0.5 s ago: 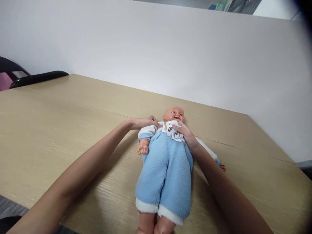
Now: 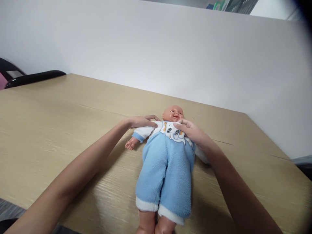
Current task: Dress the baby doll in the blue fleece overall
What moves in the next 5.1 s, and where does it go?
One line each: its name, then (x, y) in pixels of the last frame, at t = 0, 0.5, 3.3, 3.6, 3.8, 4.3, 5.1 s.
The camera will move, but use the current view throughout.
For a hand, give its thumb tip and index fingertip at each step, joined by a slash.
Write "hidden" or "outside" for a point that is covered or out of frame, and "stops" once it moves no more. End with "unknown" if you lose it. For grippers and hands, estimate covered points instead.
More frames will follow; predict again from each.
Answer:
baby doll: (169, 148) (169, 149) (166, 152) (166, 152) (166, 152) (167, 154) (166, 155)
left hand: (157, 127)/(160, 124) (154, 130)/(157, 124) (182, 128)/(184, 126) (183, 130)/(186, 128) (184, 130)/(186, 128) (181, 129)/(179, 123) (152, 139)/(151, 141)
right hand: (172, 124)/(175, 128) (197, 144)/(197, 142) unknown

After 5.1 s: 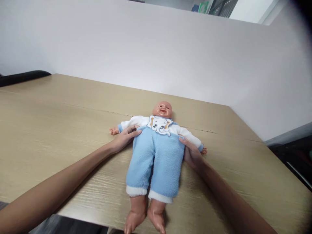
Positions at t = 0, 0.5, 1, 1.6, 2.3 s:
right hand: (178, 137)/(174, 137) (176, 141)/(178, 146) (182, 135)/(179, 139) (179, 137)/(181, 141) (190, 143)/(192, 133)

